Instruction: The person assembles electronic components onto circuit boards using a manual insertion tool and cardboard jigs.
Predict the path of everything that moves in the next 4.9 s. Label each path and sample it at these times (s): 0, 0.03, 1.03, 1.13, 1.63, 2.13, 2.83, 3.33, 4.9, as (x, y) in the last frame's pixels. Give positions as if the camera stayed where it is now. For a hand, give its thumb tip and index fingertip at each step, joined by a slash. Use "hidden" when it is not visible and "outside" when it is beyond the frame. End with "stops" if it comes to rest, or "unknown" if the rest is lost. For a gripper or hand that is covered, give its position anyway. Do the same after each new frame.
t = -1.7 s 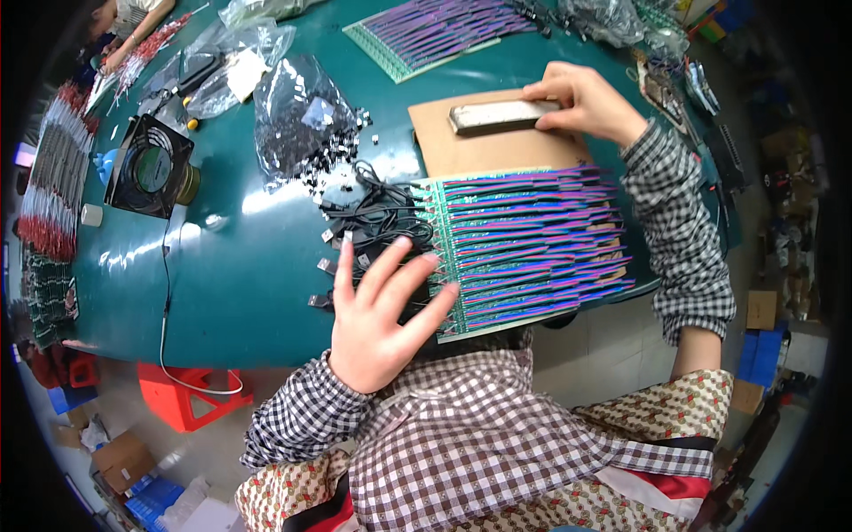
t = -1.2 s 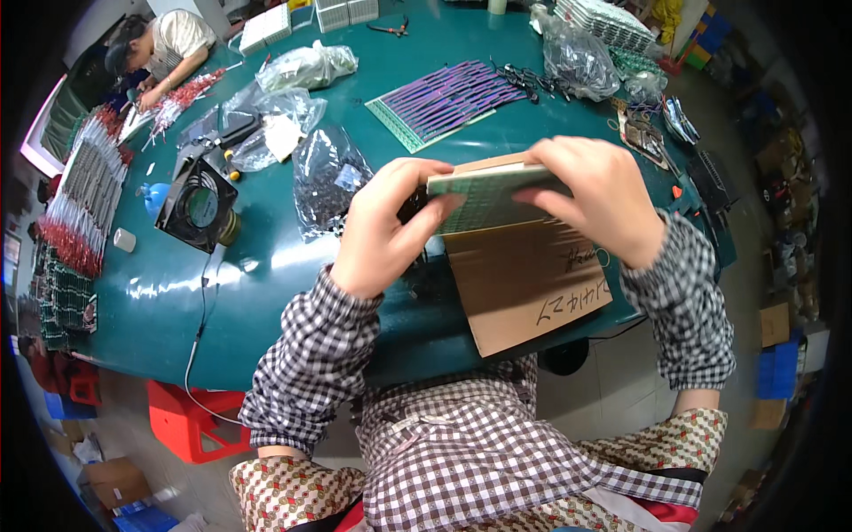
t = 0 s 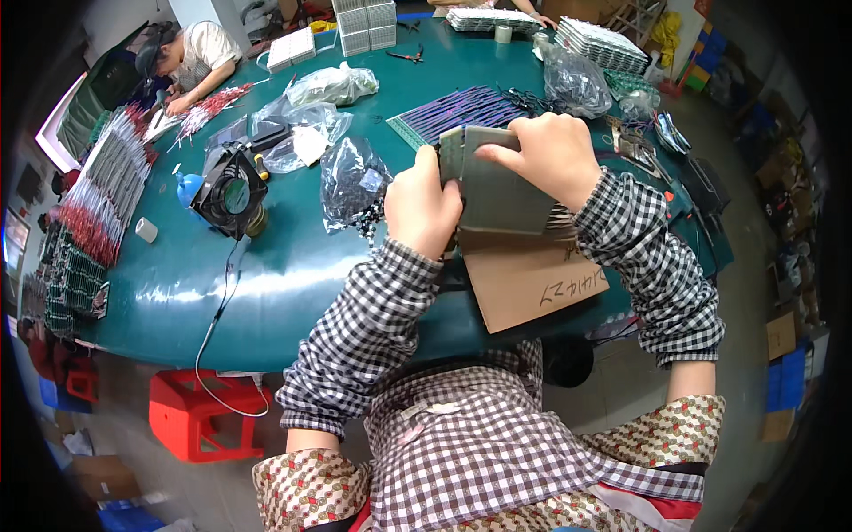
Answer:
metal weight bar: hidden hidden (516, 183) (516, 183) (516, 183) (516, 183) (516, 183) (509, 189) (501, 260)
green circuit panel with blue and pink wires: (509, 184) (510, 182) (572, 257) (572, 257) (572, 257) (572, 257) (530, 270) (524, 279) (519, 261)
circuit strip with black cables and colored wires: (449, 166) (449, 161) (503, 270) (487, 266) (175, 356) (170, 294) stops
left hand: (458, 179)/(438, 166) (452, 179)/(434, 168) (466, 283)/(448, 237) (451, 279)/(413, 228) (158, 367)/(152, 343) (170, 307)/(152, 301) (453, 272)/(443, 262) (466, 264)/(454, 279) (443, 242)/(436, 248)
right hand: (488, 155)/(525, 144) (491, 152)/(528, 144) (544, 287)/(525, 271) (543, 290)/(522, 272) (420, 370)/(391, 274) (545, 263)/(538, 242) (522, 309)/(507, 275) (533, 191)/(521, 170) (669, 209)/(687, 231)

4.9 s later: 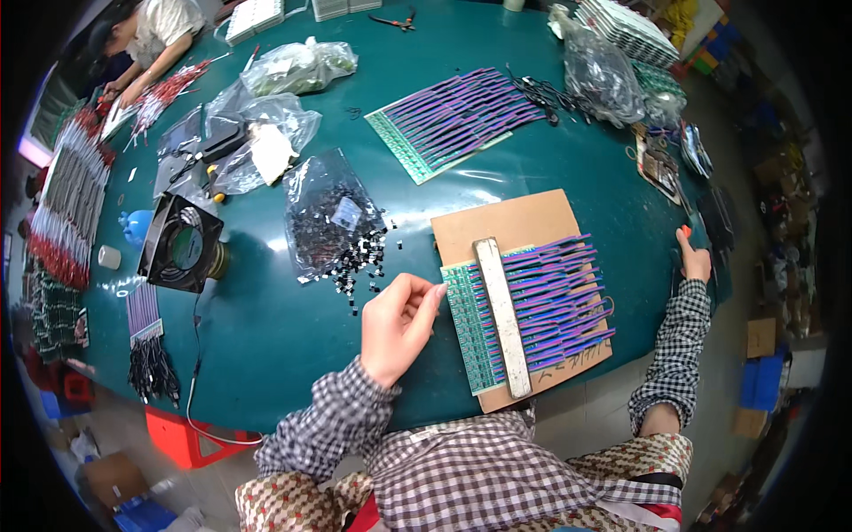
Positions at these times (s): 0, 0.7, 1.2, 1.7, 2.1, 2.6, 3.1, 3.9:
teal soldering gun: (696, 233) (773, 290) (772, 322) (766, 374) (661, 350) (626, 324) (561, 291) (604, 318)
clear bag of black components: (330, 215) (330, 215) (332, 206) (324, 199) stops
small black three-pin component: hidden hidden hidden hidden hidden hidden (485, 325) (444, 300)
left hand: (441, 296)/(432, 300) (288, 198)/(271, 202) (294, 183)/(289, 180) (313, 225)/(297, 211) (399, 247)/(391, 242) (389, 241)/(384, 237) (471, 338)/(465, 313) (439, 293)/(441, 293)
right hand: (680, 233)/(693, 255) (799, 293)/(796, 275) unknown

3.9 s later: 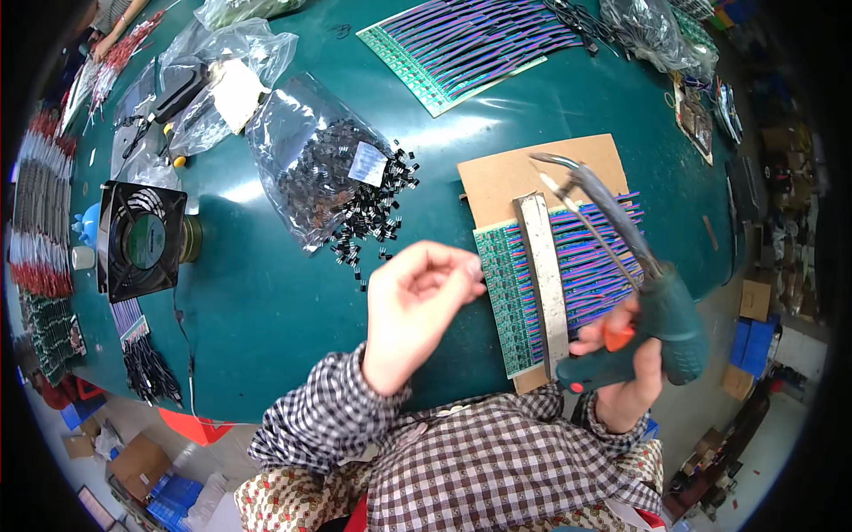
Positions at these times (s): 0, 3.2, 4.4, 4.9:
teal soldering gun: (666, 313) (608, 358) (614, 361) (620, 359)
small black three-pin component: (481, 275) hidden hidden (475, 240)
right hand: (646, 341)/(620, 299) (566, 387)/(569, 352) (570, 392)/(567, 359) (584, 385)/(581, 343)

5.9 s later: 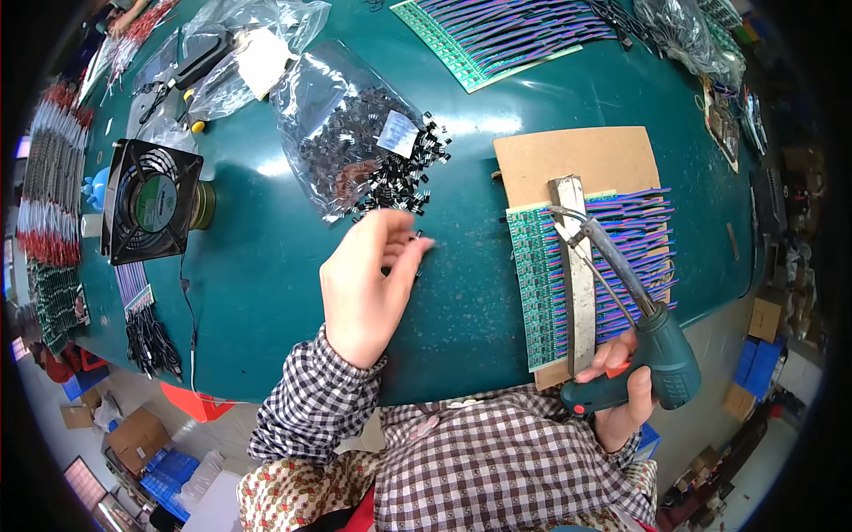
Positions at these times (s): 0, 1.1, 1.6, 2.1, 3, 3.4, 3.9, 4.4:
teal soldering gun: (664, 346) (659, 341) (665, 346) (652, 371) (626, 370) (625, 370) (624, 375) (636, 370)
small black three-pin component: hidden (580, 363) (549, 333) (510, 235) stops
left hand: (415, 241)/(402, 225) (555, 377)/(565, 359) (530, 326)/(533, 315) (503, 237)/(501, 240) stops
right hand: (650, 370)/(628, 330) (583, 369)/(612, 338) (608, 365)/(613, 336) (622, 394)/(611, 360) (571, 396)/(595, 353) (567, 395)/(590, 358) (567, 399)/(587, 362) (596, 393)/(590, 377)

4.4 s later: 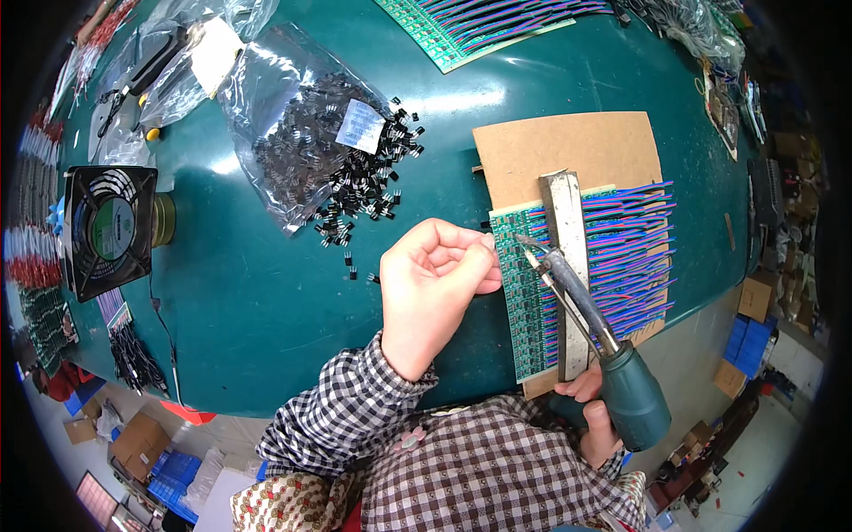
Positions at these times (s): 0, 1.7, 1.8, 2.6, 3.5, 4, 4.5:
teal soldering gun: (630, 382) (657, 371) (654, 368) (653, 378) (619, 389) stops
small black three-pin component: hidden (576, 396) (572, 394) (494, 255) (496, 255) (497, 255) hidden
left hand: (484, 239)/(484, 244) (553, 407)/(563, 388) (549, 406)/(559, 387) (488, 254)/(488, 255) unknown
right hand: (587, 408)/(582, 386) (580, 395)/(604, 368) (577, 393)/(600, 368) (629, 408)/(611, 363) (562, 413)/(573, 386) (554, 416)/(573, 382) (561, 415)/(573, 391)

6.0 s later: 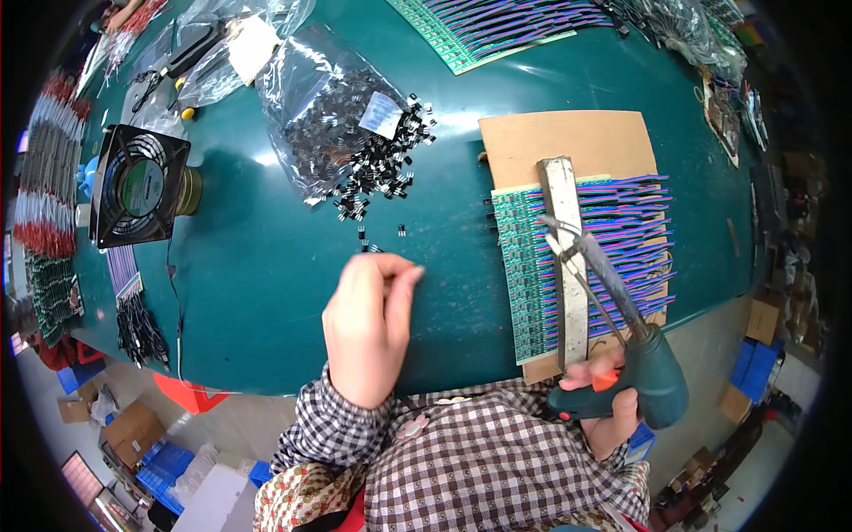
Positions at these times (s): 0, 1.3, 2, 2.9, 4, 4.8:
teal soldering gun: (654, 366) (666, 364) (638, 375) (619, 375) (625, 380) (645, 379)
small black three-pin component: (418, 270) (495, 251) (499, 246) (499, 246) (497, 244) (493, 240)
left hand: (419, 281)/(411, 276) (491, 253)/(489, 249) (491, 243)/(493, 246) (489, 244)/(494, 247) (489, 242)/(492, 245) (397, 237)/(384, 232)
right hand: (626, 393)/(608, 352) (648, 396)/(622, 346) (608, 405)/(591, 367) (564, 401)/(582, 366) (587, 407)/(581, 376) (618, 408)/(607, 360)

